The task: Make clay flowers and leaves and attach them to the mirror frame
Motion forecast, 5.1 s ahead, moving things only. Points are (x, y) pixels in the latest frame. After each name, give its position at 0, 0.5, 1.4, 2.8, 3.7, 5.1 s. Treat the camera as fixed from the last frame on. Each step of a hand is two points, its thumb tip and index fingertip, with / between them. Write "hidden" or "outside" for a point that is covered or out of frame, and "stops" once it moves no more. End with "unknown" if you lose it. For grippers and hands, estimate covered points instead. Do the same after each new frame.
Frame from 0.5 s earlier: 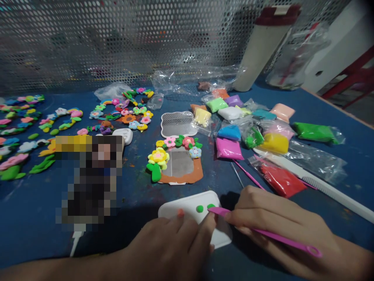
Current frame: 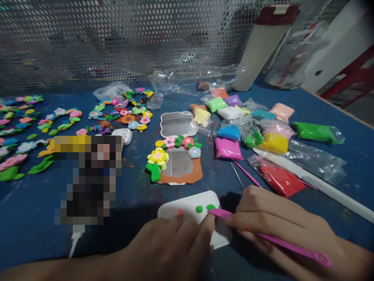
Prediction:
pink plastic sculpting tool: (268, 237) (268, 231) (266, 224) (261, 209) (272, 208) (238, 197)
small green clay leaf: (211, 208) (211, 208) (211, 208) (211, 208) (215, 210) (197, 168)
left hand: (210, 242)/(213, 217) (204, 242)/(216, 217) (210, 245)/(215, 218) (198, 242)/(218, 220) (203, 237)/(204, 216) (182, 180)/(192, 164)
right hand: (252, 231)/(229, 235) (254, 226)/(230, 230) (251, 224)/(237, 234) (246, 211)/(235, 218) (253, 212)/(245, 222) (236, 171)/(217, 172)

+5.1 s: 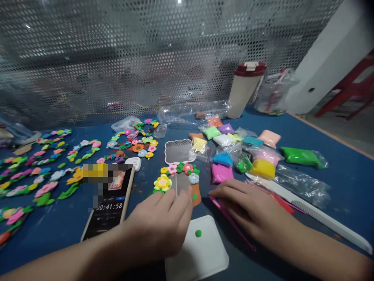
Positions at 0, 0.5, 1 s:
left hand: (182, 208)/(190, 195) (180, 188)/(185, 192) (187, 187)/(189, 189)
right hand: (226, 200)/(211, 200) (216, 189)/(206, 192) (217, 191)/(208, 194)

